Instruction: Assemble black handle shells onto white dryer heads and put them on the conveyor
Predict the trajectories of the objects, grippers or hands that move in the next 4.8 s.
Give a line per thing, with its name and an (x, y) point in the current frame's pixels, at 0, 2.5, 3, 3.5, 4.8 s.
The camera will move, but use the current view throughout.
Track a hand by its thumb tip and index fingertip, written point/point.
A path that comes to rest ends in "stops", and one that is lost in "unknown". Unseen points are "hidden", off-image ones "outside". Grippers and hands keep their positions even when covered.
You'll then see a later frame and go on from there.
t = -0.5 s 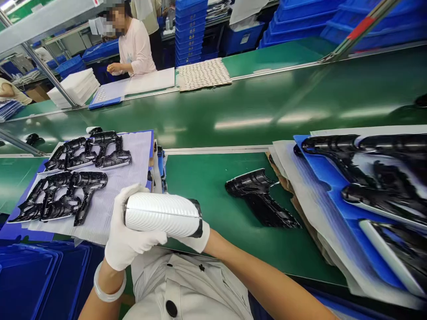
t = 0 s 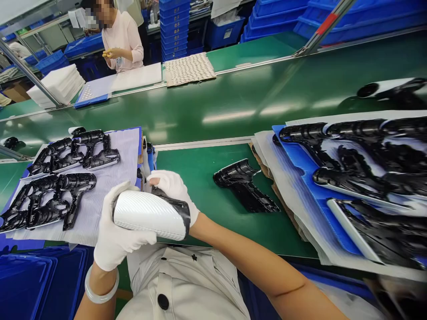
white and black dryer housing: (152, 214) (129, 124) stops
black and white dryer half shell: (101, 155) (113, 151) (100, 178) (106, 192) (122, 186)
black and white dryer half shell: (89, 139) (32, 142) (55, 164) (89, 198) (117, 202)
left hand: (157, 235)/(128, 185) (28, 137)/(37, 146) unknown
right hand: (154, 184)/(150, 192) (125, 144)/(115, 144) (122, 174)/(116, 163) (128, 192)/(126, 186) (130, 240)/(138, 232)

